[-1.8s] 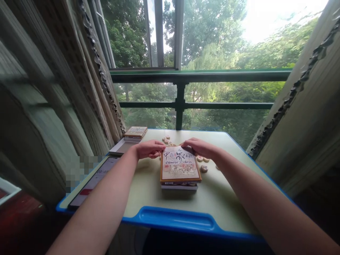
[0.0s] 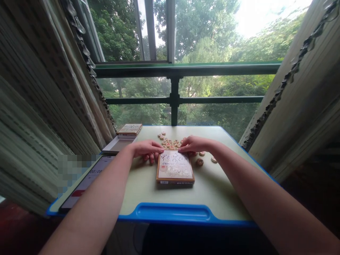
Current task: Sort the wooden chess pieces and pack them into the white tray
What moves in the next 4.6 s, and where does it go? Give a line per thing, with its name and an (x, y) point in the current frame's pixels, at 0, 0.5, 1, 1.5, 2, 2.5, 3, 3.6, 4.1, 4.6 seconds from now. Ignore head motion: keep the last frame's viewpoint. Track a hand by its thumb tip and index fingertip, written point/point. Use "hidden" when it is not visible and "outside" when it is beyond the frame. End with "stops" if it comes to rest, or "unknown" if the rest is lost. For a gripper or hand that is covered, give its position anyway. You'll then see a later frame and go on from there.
printed Chinese chess box lid: (175, 166) (175, 166) (176, 166) (177, 171) (179, 174) (177, 171) (171, 167) (192, 149) (209, 135) (211, 135)
left hand: (165, 151)/(165, 153) (166, 151)/(167, 149) (167, 150)/(167, 148) (168, 155)/(166, 156) (167, 160)/(163, 159) (168, 161)/(165, 160) (167, 166)/(165, 164) (188, 143)/(191, 142) (207, 129)/(202, 125) (206, 129)/(205, 130)
right hand: (177, 152)/(183, 153) (178, 152)/(180, 153) (179, 148)/(181, 151) (178, 159)/(180, 156) (181, 160)/(179, 157) (182, 178)/(188, 174) (174, 181)/(179, 177) (209, 149)/(205, 150) (223, 132)/(224, 130) (221, 138)/(223, 132)

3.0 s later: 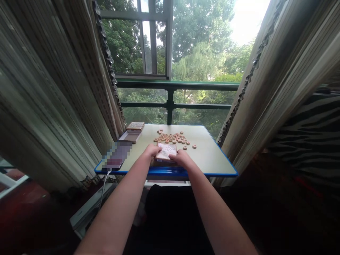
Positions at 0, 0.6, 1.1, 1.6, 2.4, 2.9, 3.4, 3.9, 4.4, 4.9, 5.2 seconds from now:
printed Chinese chess box lid: (166, 152) (182, 140) (196, 131) (198, 132) (199, 130) stops
empty white tray: (129, 137) (129, 137) (129, 137) (129, 137) (129, 137) (129, 137) (129, 137) (129, 137) (129, 137) (133, 135) (137, 136)
left hand: (164, 148)/(163, 148) (178, 135)/(180, 135) (193, 128)/(190, 125) (193, 128)/(193, 128) (200, 132)/(195, 131) (200, 131)/(196, 126) (198, 128)/(195, 123) (167, 123)/(168, 121) (129, 129)/(133, 124) (126, 137)/(126, 136) (128, 140)/(129, 139)
right hand: (169, 156)/(172, 155) (190, 139)/(188, 140) (203, 130)/(204, 128) (202, 134)/(204, 130) (205, 133)/(204, 131) (208, 132)/(205, 130) (206, 129)/(203, 125) (186, 122)/(183, 119) (149, 130)/(144, 127) (138, 144)/(135, 140) (139, 145)/(135, 140)

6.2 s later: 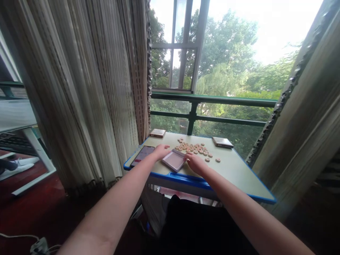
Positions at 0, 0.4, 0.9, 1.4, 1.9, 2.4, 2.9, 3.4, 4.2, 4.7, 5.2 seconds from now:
empty white tray: (174, 160) (185, 163) (190, 166) stops
wooden chess piece with black character: (207, 160) (208, 161) (209, 161) (201, 153) hidden hidden hidden hidden hidden hidden hidden
left hand: (170, 151)/(169, 146) (177, 155)/(177, 153) (186, 155)/(181, 155) (192, 153)/(189, 155) (190, 148)/(188, 147) (181, 146)/(182, 140) (181, 148)/(184, 141) (188, 151)/(188, 147) (182, 145)/(184, 141) (180, 144)/(182, 141) (176, 144)/(179, 139)
right hand: (188, 160)/(183, 161) (202, 160)/(192, 158) (209, 160)/(209, 157) (201, 154)/(200, 154) (205, 151)/(204, 150) (213, 156)/(214, 154) (210, 156)/(206, 151) (199, 154)/(197, 149) (206, 152)/(200, 148) (205, 151)/(199, 151) (202, 153)/(198, 152)

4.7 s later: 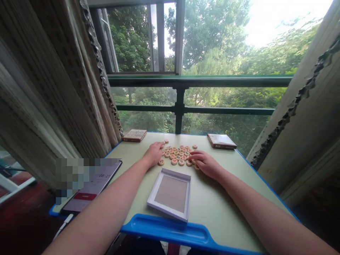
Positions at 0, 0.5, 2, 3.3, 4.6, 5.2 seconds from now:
empty white tray: (171, 194) (171, 194) (181, 191) stops
left hand: (161, 149)/(165, 143) (155, 150)/(161, 142) (182, 171)/(178, 173) (162, 154)/(170, 156) (168, 155)/(171, 147) (166, 155)/(171, 152)
right hand: (195, 159)/(187, 159) (191, 163)/(186, 160) (191, 159)/(187, 154) (189, 160)/(186, 156) (192, 154)/(190, 153) (190, 158)/(189, 158)

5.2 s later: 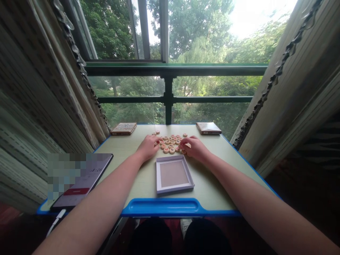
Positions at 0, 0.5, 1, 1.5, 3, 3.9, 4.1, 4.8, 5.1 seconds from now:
left hand: (157, 144)/(163, 142) (158, 144)/(162, 143) (159, 144)/(162, 145) (160, 146)/(160, 148) (168, 158)/(168, 159) (156, 139)/(155, 133) (158, 138)/(157, 134) (161, 126)/(161, 132) (158, 126)/(161, 131)
right hand: (181, 145)/(180, 145) (182, 144)/(182, 145) (189, 146)/(190, 147) (194, 146)/(193, 146) (186, 158)/(183, 155) (182, 149)/(178, 139) (178, 149)/(175, 142) (186, 136)/(185, 133) (185, 138)/(182, 137)

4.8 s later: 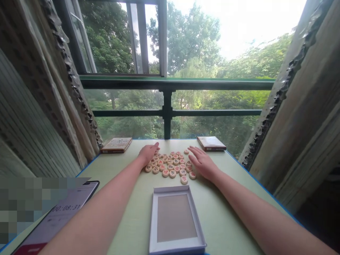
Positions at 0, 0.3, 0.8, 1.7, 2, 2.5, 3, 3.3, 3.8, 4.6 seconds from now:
pile of wooden chess pieces: (171, 164) (170, 164) (168, 164) (170, 165) (178, 166) stops
left hand: (159, 142)/(159, 148) (156, 142)/(159, 148) (157, 143)/(157, 149) (163, 156)/(164, 152) (179, 167)/(183, 162) (180, 171)/(180, 172) (178, 168)/(178, 167) (174, 165)/(178, 165) (177, 164)/(176, 165) (175, 164)/(177, 164)
right hand: (189, 154)/(186, 150) (187, 157)/(184, 154) (187, 163)/(183, 156) (185, 166)/(179, 162) (185, 167)/(180, 165) (188, 168)/(182, 169) (191, 171)/(182, 172) (193, 166)/(186, 166) (189, 172)/(184, 172) (192, 171)/(188, 171)

